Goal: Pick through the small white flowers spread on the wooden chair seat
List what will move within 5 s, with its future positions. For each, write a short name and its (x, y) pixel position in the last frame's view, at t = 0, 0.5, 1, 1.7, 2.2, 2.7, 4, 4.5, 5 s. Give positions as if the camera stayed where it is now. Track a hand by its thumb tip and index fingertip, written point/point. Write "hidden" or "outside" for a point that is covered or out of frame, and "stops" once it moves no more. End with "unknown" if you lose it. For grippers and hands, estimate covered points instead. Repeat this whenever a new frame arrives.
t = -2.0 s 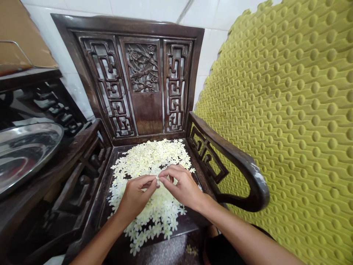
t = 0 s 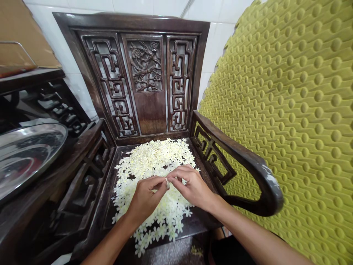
small stack of white flowers: (167, 181) (167, 181) (168, 182) (170, 174) (167, 180) (169, 181) (167, 181) (167, 179) (166, 178)
left hand: (166, 183)/(172, 184) (167, 183)/(172, 187) (168, 184)/(171, 189) (161, 172)/(162, 174) (167, 182)/(170, 188) (168, 182)/(171, 190) (167, 182)/(171, 186) (165, 178)/(167, 184) (165, 178)/(167, 181)
right hand: (169, 179)/(166, 181) (170, 179)/(167, 182) (170, 179)/(168, 183) (178, 172)/(177, 175) (170, 180)/(168, 182) (173, 178)/(173, 183) (169, 178)/(168, 181) (174, 176)/(174, 180) (171, 177)/(169, 178)

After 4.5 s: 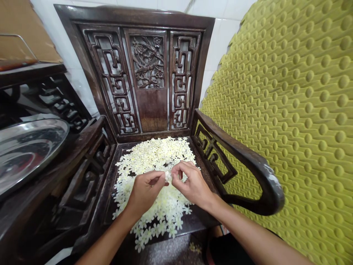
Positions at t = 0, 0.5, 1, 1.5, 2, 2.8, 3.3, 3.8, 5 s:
left hand: (166, 176)/(167, 182) (166, 175)/(168, 178) (168, 180)/(172, 186) (162, 172)/(164, 176) (166, 176)/(169, 178) (164, 173)/(168, 175) (161, 172)/(164, 175) (162, 171)/(164, 174) (159, 170)/(159, 170)
right hand: (175, 174)/(175, 177) (172, 175)/(170, 175) (171, 176)/(170, 180) (178, 173)/(177, 176) (171, 175)/(169, 176) (169, 177)/(169, 179) (163, 177)/(163, 180) (165, 176)/(164, 179) (175, 174)/(173, 174)

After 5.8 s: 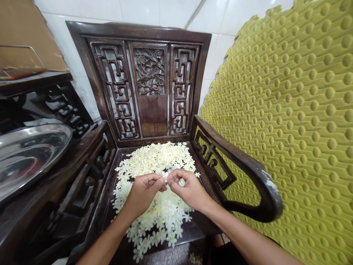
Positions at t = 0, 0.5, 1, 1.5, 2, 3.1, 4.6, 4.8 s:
left hand: (166, 178)/(168, 183) (167, 180)/(169, 184) (167, 180)/(169, 185) (163, 179)/(164, 184) (168, 181)/(168, 182) (170, 184)/(170, 186) (160, 182)/(161, 184) (163, 180)/(162, 182)
right hand: (170, 182)/(168, 183) (170, 178)/(169, 181) (170, 179)/(169, 181) (174, 183)/(171, 184) (174, 182)/(171, 183) (170, 186)/(169, 188) (172, 189)/(170, 191) (171, 182)/(170, 184)

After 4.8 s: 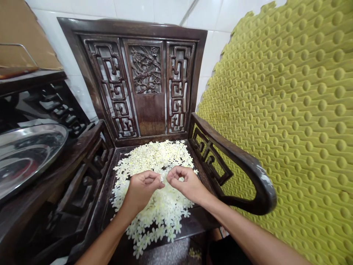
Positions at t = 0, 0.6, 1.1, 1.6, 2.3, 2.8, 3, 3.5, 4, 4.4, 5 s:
small stack of white flowers: hidden hidden hidden hidden hidden (164, 168) (164, 166) (161, 176) (163, 173) (164, 174) (163, 179)
left hand: (162, 177)/(161, 180) (163, 179)/(164, 181) (162, 182)/(161, 184) (149, 182)/(149, 185) (148, 190)/(147, 188) (152, 188)/(150, 187) (151, 178)/(152, 172) (159, 179)/(162, 185) (162, 171)/(169, 178) (167, 177)/(165, 177) (165, 181)/(166, 184)
right hand: (169, 179)/(169, 181) (168, 178)/(167, 180) (172, 186)/(170, 187) (179, 177)/(176, 180) (165, 168)/(163, 166) (167, 166)/(165, 170) (167, 164)/(166, 166) (166, 174)/(167, 178) (168, 170)/(169, 174) (167, 174)/(166, 177) (165, 180)/(164, 182)

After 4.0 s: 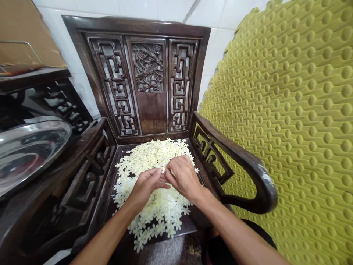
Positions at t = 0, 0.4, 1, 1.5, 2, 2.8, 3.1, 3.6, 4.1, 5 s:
small stack of white flowers: (163, 171) (164, 171) (163, 176) (166, 184) (164, 178) (167, 177) (166, 174) (162, 177) (162, 178) (164, 170)
left hand: (162, 168)/(169, 175) (167, 174)/(166, 174) (165, 179)/(166, 181) (165, 185)/(166, 190) (166, 180)/(165, 186) (170, 182)/(174, 177) (166, 175)/(168, 176) (162, 176)/(167, 179) (161, 177)/(164, 186) (163, 172)/(166, 174)
right hand: (168, 167)/(169, 172) (167, 171)/(166, 174) (165, 177)/(164, 179) (167, 181)/(170, 184) (169, 175)/(166, 178) (168, 177)/(167, 180) (169, 176)/(165, 176) (167, 177)/(163, 168) (166, 179)/(166, 185) (171, 170)/(168, 172)

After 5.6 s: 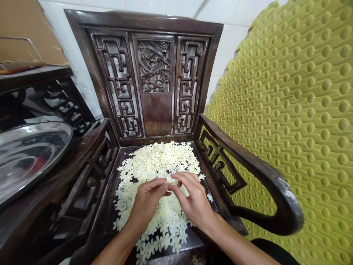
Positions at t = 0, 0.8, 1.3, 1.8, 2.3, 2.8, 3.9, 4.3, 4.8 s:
small stack of white flowers: (170, 180) (173, 184) (173, 187) (172, 186) (172, 182) (172, 184) (172, 184) (169, 186) (170, 187)
left hand: (170, 184)/(173, 185) (172, 187)/(177, 190) (171, 188)/(174, 193) (173, 186)/(174, 193) (170, 183)/(173, 184) (173, 184)/(172, 184) (174, 188)/(174, 186) (173, 187)/(174, 185) (165, 191)/(176, 187)
right hand: (175, 185)/(171, 178) (176, 188)/(170, 183) (176, 189)/(173, 193) (175, 187)/(173, 190) (177, 182)/(177, 179) (178, 181)/(177, 185) (173, 183)/(174, 187) (173, 187)/(172, 191) (170, 194)/(171, 188)

